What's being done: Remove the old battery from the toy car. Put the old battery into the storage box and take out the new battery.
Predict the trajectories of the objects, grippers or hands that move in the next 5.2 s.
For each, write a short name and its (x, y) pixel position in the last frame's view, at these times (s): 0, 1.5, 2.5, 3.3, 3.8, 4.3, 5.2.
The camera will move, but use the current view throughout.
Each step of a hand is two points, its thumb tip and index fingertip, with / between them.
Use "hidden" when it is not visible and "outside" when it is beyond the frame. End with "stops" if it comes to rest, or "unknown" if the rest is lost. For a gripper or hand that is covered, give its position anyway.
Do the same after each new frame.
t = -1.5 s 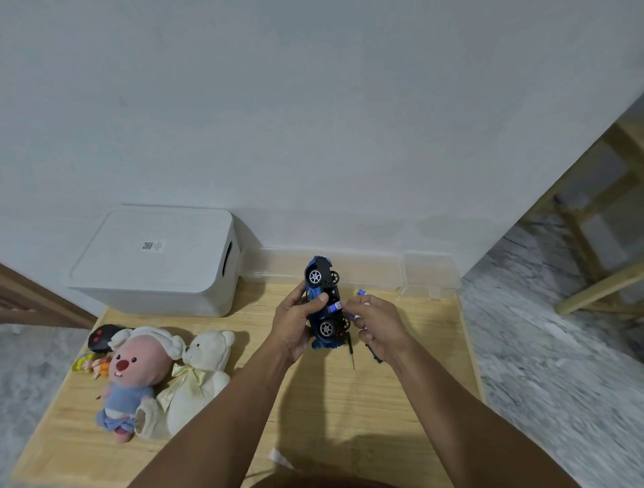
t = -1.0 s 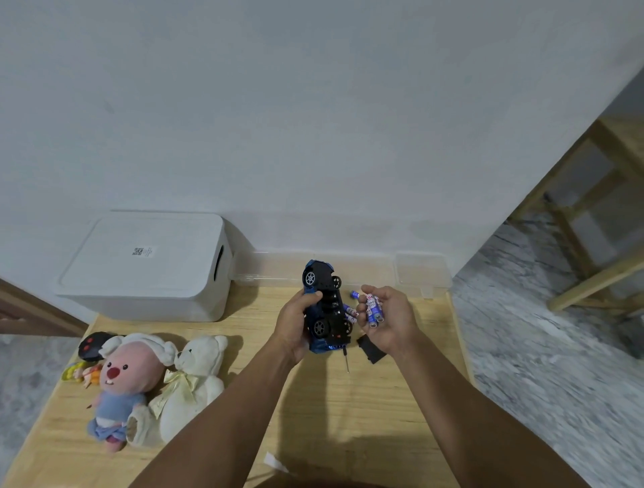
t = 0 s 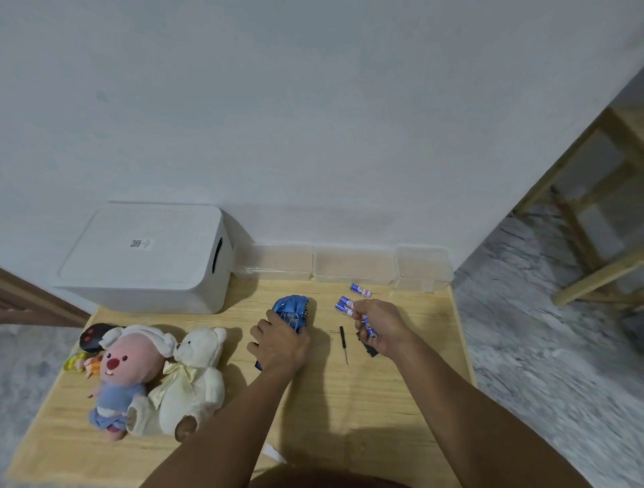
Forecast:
blue toy car: (286, 320) (302, 317) stops
bunch of old blue batteries: (368, 326) (432, 311) (442, 283) (421, 268) stops
left hand: (303, 324)/(273, 316) (402, 309)/(404, 290) (405, 293)/(410, 247) (398, 286)/(404, 262) (396, 301)/(403, 274) (394, 304)/(403, 273) (392, 311)/(405, 270)
right hand: (355, 309)/(350, 307) (433, 289)/(429, 283) (448, 270)/(443, 265) (448, 266)/(455, 265) (434, 273)/(439, 287) (431, 278)/(434, 281) (430, 278)/(433, 286)

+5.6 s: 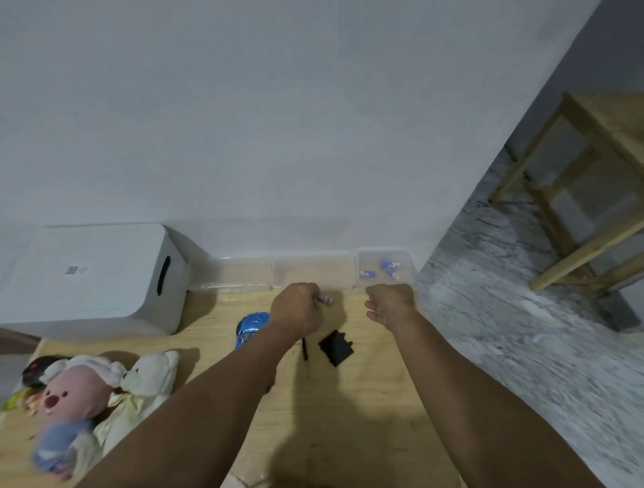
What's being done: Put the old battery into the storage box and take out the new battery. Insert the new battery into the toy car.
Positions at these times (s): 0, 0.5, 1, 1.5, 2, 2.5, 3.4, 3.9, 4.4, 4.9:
blue toy car: (250, 332) (256, 351) (232, 343) (226, 319) (233, 307) (235, 302) (241, 300) (241, 328) (249, 328) (249, 326)
new blue AA battery: (302, 315) (302, 315) (302, 322) (278, 302) (246, 286) (240, 285) (245, 286) (246, 316) (252, 316) (253, 313)
left hand: (312, 301)/(316, 294) (271, 353)/(236, 330) (239, 335)/(245, 339) (229, 305)/(242, 309) (216, 288)/(241, 290) (222, 282)/(238, 268) (227, 284)/(246, 267) (225, 307)/(239, 293) (232, 306)/(243, 295) (232, 305)/(245, 292)
right hand: (364, 291)/(370, 288) (318, 320)/(312, 325) (316, 324)/(311, 321) (286, 300)/(279, 298) (250, 282)/(255, 276) (249, 284)/(251, 282) (269, 293)/(258, 284) (317, 313)/(312, 314) (324, 320)/(320, 317) (322, 319)/(308, 307)

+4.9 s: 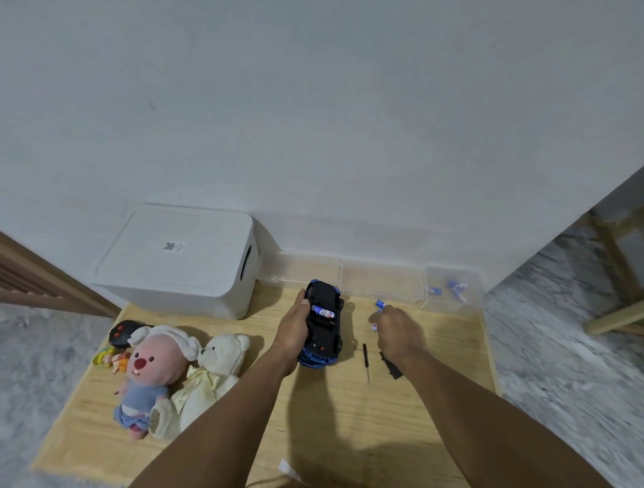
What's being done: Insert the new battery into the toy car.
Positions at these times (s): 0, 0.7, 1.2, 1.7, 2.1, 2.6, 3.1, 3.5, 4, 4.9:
new blue AA battery: (323, 312) (321, 309) (323, 307) (325, 304) (320, 303) (321, 308) (323, 313) (324, 317) (322, 313) (315, 301)
new blue AA battery: (374, 325) (330, 298) (317, 309) (324, 311) (322, 311) (327, 314) (325, 320) (323, 326) (322, 321) (317, 308)
new blue AA battery: (380, 305) (380, 305) (380, 305) (380, 305) (380, 305) (380, 305) (380, 305) (382, 305) (371, 309) (318, 317)
left hand: (306, 301)/(318, 290) (306, 301)/(319, 288) (305, 295)/(308, 283) (316, 299)/(306, 280) (317, 305)/(308, 279) (320, 302)/(313, 281) (324, 316)/(317, 291) (314, 315)/(320, 298) (308, 312)/(318, 304) (311, 309)/(318, 302)
right hand: (387, 328)/(372, 315) (330, 300)/(331, 290) (322, 313)/(317, 302) (329, 310)/(340, 299) (327, 311)/(338, 302) (329, 303)/(341, 304) (328, 317)/(340, 312) (390, 321)/(386, 311) (382, 317)/(373, 309) (328, 316)/(328, 309)

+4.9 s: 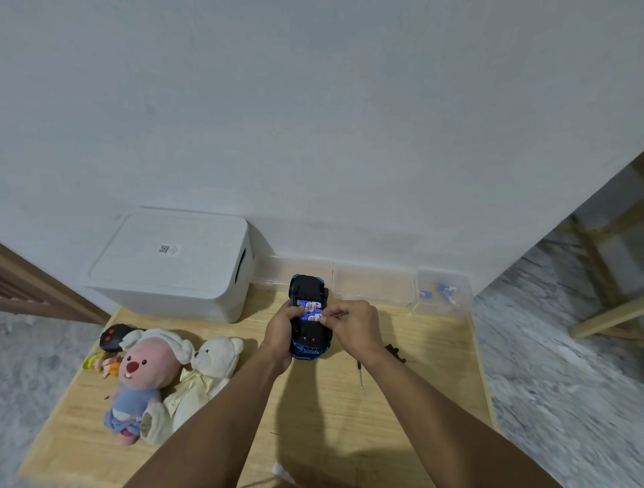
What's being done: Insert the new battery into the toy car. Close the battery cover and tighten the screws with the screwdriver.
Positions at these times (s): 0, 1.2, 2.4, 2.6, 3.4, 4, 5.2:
blue toy car: (309, 317) (309, 326) (323, 333) (325, 332) (325, 330) (326, 329) (304, 346)
new blue AA battery: (309, 304) (311, 314) (324, 321) (320, 318) hidden hidden hidden
new blue AA battery: (311, 311) (316, 323) (324, 328) (324, 327) hidden hidden hidden
new blue AA battery: (312, 318) (313, 330) (324, 336) (326, 336) hidden hidden hidden
black battery cover: (395, 354) (395, 354) (356, 335) (339, 321) (330, 328) (330, 329) (307, 342)
left hand: (305, 312)/(312, 304) (313, 321)/(313, 312) (310, 318)/(328, 324) (311, 317)/(330, 323) (312, 314)/(332, 321) (321, 311)/(332, 312) (303, 328)/(300, 334)
right hand: (321, 318)/(322, 312) (343, 318)/(345, 320) (348, 317)/(357, 314) (345, 312)/(339, 299) (335, 313)/(328, 304) (332, 314)/(334, 312) (357, 347)/(353, 340)

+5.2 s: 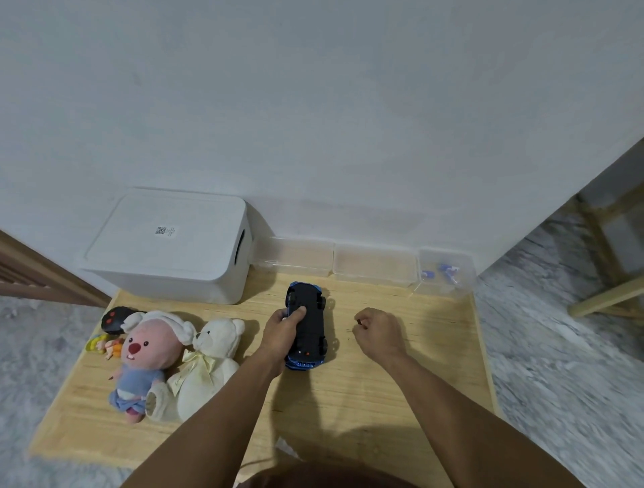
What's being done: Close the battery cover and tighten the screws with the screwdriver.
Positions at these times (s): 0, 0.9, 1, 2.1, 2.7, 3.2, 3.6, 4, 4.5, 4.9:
blue toy car: (306, 326) (310, 327) (311, 327) (319, 323) (320, 317) stops
black battery cover: (308, 321) (312, 322) (313, 322) (321, 318) (321, 312) stops
left hand: (305, 309)/(302, 314) (308, 312)/(306, 316) (308, 314)/(307, 317) (317, 311)/(318, 312) (317, 305)/(314, 285) (321, 303)/(310, 269) (323, 302)/(312, 268) (320, 303)/(310, 271) stops
right hand: (359, 327)/(354, 320) (354, 328)/(351, 332) (347, 316)/(344, 320) (334, 301)/(331, 302) (332, 302)/(327, 296) (336, 298)/(334, 298) (339, 296)/(339, 296) (335, 303)/(331, 296) stops

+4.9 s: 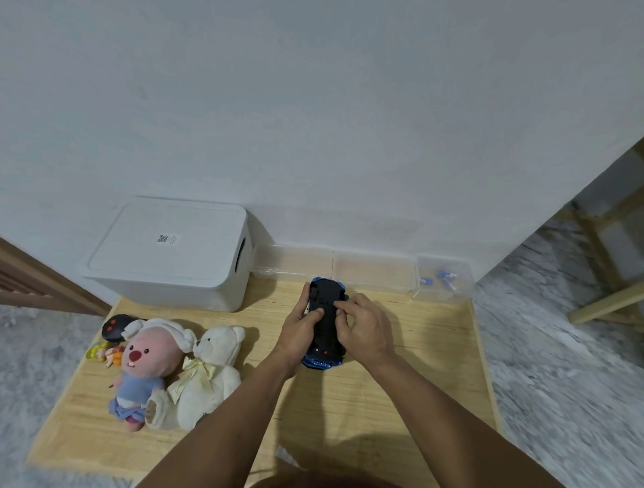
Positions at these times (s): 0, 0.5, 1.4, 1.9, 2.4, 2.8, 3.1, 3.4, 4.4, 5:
small black screwdriver: hidden hidden (347, 284) (339, 280) (335, 281) (335, 281) (335, 281) (334, 281) (336, 282) (330, 286)
right hand: (340, 310)/(335, 303) (341, 311)/(334, 306) (348, 271)/(351, 268) (336, 273)/(339, 267) (332, 276)/(335, 271) (333, 276)/(336, 271) (332, 277)/(335, 272) (332, 277)/(335, 272) (336, 275)/(336, 270) (327, 279)/(324, 271)

